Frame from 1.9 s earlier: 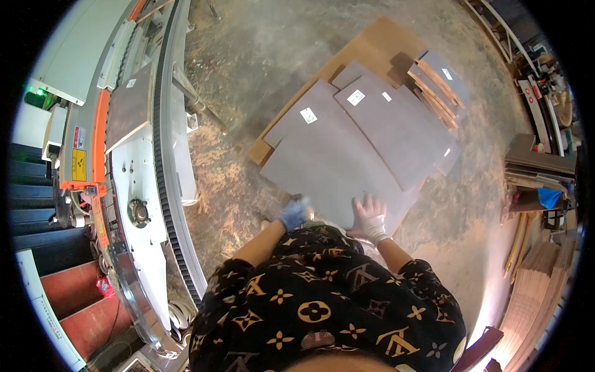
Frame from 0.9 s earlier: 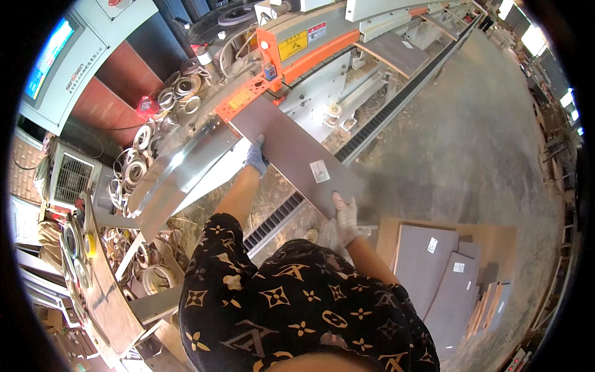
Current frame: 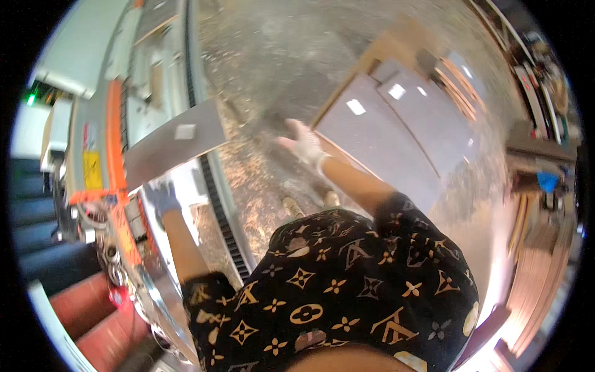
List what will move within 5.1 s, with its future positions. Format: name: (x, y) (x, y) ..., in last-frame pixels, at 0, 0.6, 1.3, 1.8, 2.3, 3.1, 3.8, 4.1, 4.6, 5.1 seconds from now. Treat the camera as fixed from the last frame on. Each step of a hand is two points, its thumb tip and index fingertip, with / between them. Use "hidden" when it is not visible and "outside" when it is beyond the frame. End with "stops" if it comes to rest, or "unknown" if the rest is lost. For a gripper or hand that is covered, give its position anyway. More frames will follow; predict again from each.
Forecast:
long gray panel with label: (428, 121) (414, 124) (353, 175) (213, 239) (173, 221) (204, 55) stops
long gray panel with label: (435, 104) (435, 104) (435, 104) (435, 104) (435, 104) (435, 104) (457, 146) (447, 169) (342, 187) (205, 232)
left hand: (149, 186)/(151, 179) (270, 203)/(258, 192) (322, 179)/(320, 180) (181, 238)/(186, 232) (161, 221)/(166, 217) (172, 187)/(164, 184) (269, 218)/(260, 211) (352, 196)/(347, 190) (323, 179)/(323, 183) (201, 221)/(204, 214)
right hand: (287, 140)/(296, 122) (423, 150)/(438, 141) (393, 184)/(396, 171) (270, 178)/(270, 156) (242, 187)/(242, 159) (429, 174)/(447, 166) (424, 161)/(433, 157) (408, 195)/(415, 189) (387, 175)/(386, 167) (290, 178)/(285, 173)

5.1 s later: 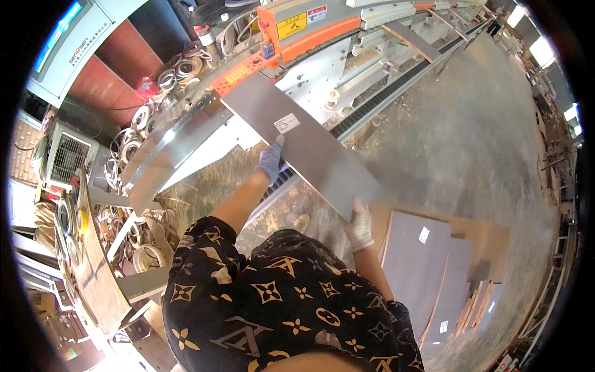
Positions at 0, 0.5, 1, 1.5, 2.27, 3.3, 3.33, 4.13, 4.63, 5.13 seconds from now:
long gray panel with label: (299, 141) (292, 117) (328, 103) (411, 61) stops
large gray panel with label: (412, 270) (412, 270) (412, 270) (406, 274) (386, 275) (280, 158) (280, 161) (451, 49) stops
square gray panel with label: hidden hidden hidden hidden (410, 319) (410, 319) (410, 319) (397, 323) (382, 321) (382, 311)
left hand: (285, 139)/(290, 141) (265, 108)/(269, 111) (272, 83)/(284, 85) (360, 183)/(362, 175) (352, 215)/(350, 212) (226, 151)/(234, 150) (226, 151)/(234, 150) (278, 166)/(279, 155) (334, 262)/(339, 251) (348, 288)/(346, 279)
right hand: (357, 199)/(356, 194) (333, 163)/(345, 166) (350, 133)/(354, 134) (375, 328)/(378, 338) (383, 337)/(379, 331) (320, 214)/(328, 221) (321, 215)/(328, 222) (374, 324)/(377, 333) (334, 316)/(341, 320) (381, 339)/(393, 346)

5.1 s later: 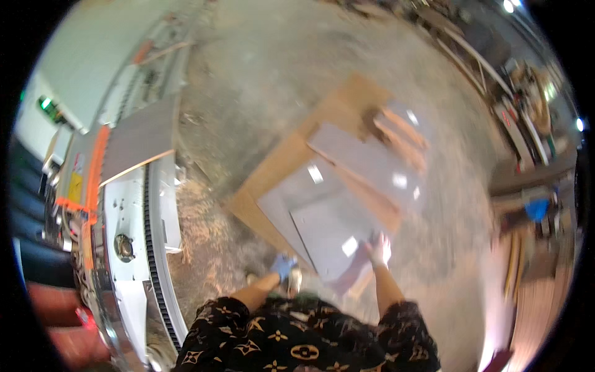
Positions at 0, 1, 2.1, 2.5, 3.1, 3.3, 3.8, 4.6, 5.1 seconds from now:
square gray panel with label: (335, 232) (149, 260) (111, 251) (105, 222) (133, 86) stops
large gray panel with label: (293, 195) (293, 195) (293, 195) (319, 219) (325, 225) (321, 246) (229, 237) (145, 266) (141, 228)
left hand: (295, 259)/(288, 256) (138, 310)/(141, 301) (118, 282)/(122, 275) (130, 245)/(122, 241) (270, 216)/(256, 203) (261, 259)/(250, 257) (175, 279)/(176, 278) (123, 298)/(127, 293) (112, 263)/(118, 254)
right hand: (365, 243)/(381, 231) (168, 260)/(167, 257) (161, 237)/(162, 233) (340, 268)/(355, 270) (355, 276)/(363, 275) (372, 274)/(369, 277) (315, 237)/(309, 237) (179, 273)/(191, 270) (158, 237)/(163, 240)

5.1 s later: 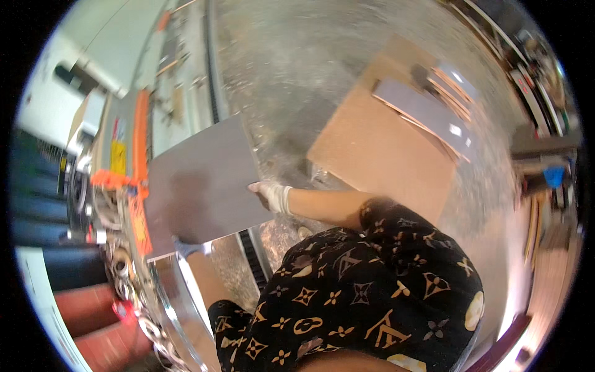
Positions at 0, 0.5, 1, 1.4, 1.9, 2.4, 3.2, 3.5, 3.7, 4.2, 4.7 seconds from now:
large gray panel with label: (205, 186) (193, 24) stops
small gray panel: (464, 142) (464, 142) (464, 142) (464, 142) (464, 142) (442, 148) (443, 145) (343, 123) (229, 195) (166, 212) (162, 179)
long narrow gray panel with label: (423, 113) (422, 112) (413, 115) (407, 120) (395, 133) stops
small gray panel with label: hidden hidden hidden (436, 105) (436, 105) (429, 125) (435, 140) stops
left hand: (174, 230)/(181, 218) (218, 227)/(200, 230) (247, 237)/(227, 233) (267, 215)/(247, 208) (357, 187)/(345, 173) (340, 195)/(326, 185) (418, 160)/(409, 151) (339, 141)/(330, 140) (237, 202)/(233, 203) (168, 214)/(174, 214) (158, 180)/(164, 178)
right hand: (250, 185)/(250, 190) (417, 136)/(429, 115) (443, 111)/(454, 112) (435, 125)/(442, 128) (435, 155)/(442, 151) (445, 162)/(455, 161) (444, 178)/(447, 175) (379, 133)/(372, 127) (338, 159)/(331, 157) (316, 176)/(311, 174) (342, 180)/(342, 172)

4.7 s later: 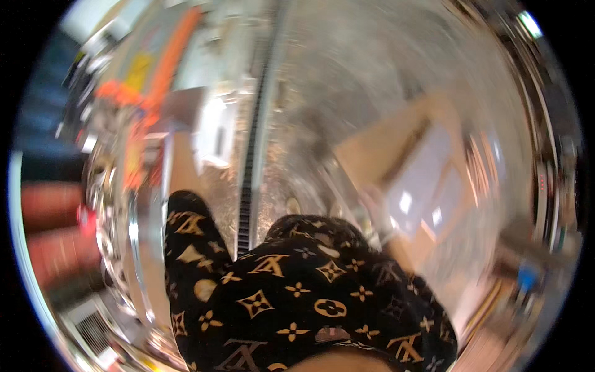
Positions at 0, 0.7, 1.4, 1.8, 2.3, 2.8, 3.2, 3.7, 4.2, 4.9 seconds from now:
small gray panel: (181, 110) (216, 2) (216, 2) (216, 2) (216, 2) hidden hidden hidden hidden hidden
long narrow gray panel with label: (418, 177) (414, 168) (399, 154) (283, 147) (221, 147) (218, 119) outside stops
long narrow gray panel with label: hidden hidden (421, 167) (421, 167) (421, 167) (421, 167) (426, 174) (400, 168) (368, 160) (222, 152)
left hand: (175, 106)/(181, 106) (335, 179)/(333, 177) (374, 202)/(370, 192) (271, 149)/(269, 148) (180, 152)/(186, 149) (174, 122)/(183, 117) (229, 106)/(211, 101) (372, 166)/(362, 160) (330, 164)/(325, 161) (183, 154)/(188, 150)
right hand: (361, 195)/(363, 187) (396, 188)/(419, 191) (403, 178)/(405, 175) (356, 159)/(353, 142) (347, 160)/(346, 148) (384, 184)/(388, 175) (396, 196)/(422, 200) (389, 204)/(409, 185) (397, 189)/(404, 178) (317, 130)/(315, 118)

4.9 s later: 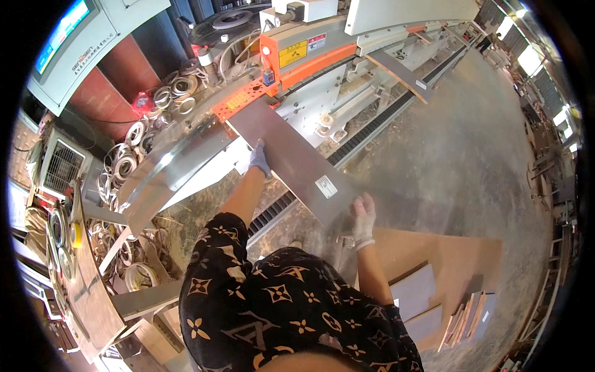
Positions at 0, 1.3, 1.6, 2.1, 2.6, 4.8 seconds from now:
long narrow gray panel with label: (290, 160) (394, 109) stops
short gray panel with label: (411, 288) (406, 285) (363, 268) (331, 202) (269, 145) (375, 78)
short gray panel with label: (418, 303) (418, 303) (418, 303) (418, 303) (418, 303) (377, 263)
left hand: (262, 140)/(267, 141) (339, 225)/(337, 220) (347, 262)/(343, 262) (308, 183)/(306, 180) (245, 134)/(254, 135) (356, 257)/(355, 254)
right hand: (358, 201)/(363, 194) (396, 293)/(409, 301) (373, 276)/(385, 272) (390, 269)/(393, 265) (367, 257)/(367, 254) (375, 282)/(380, 280)

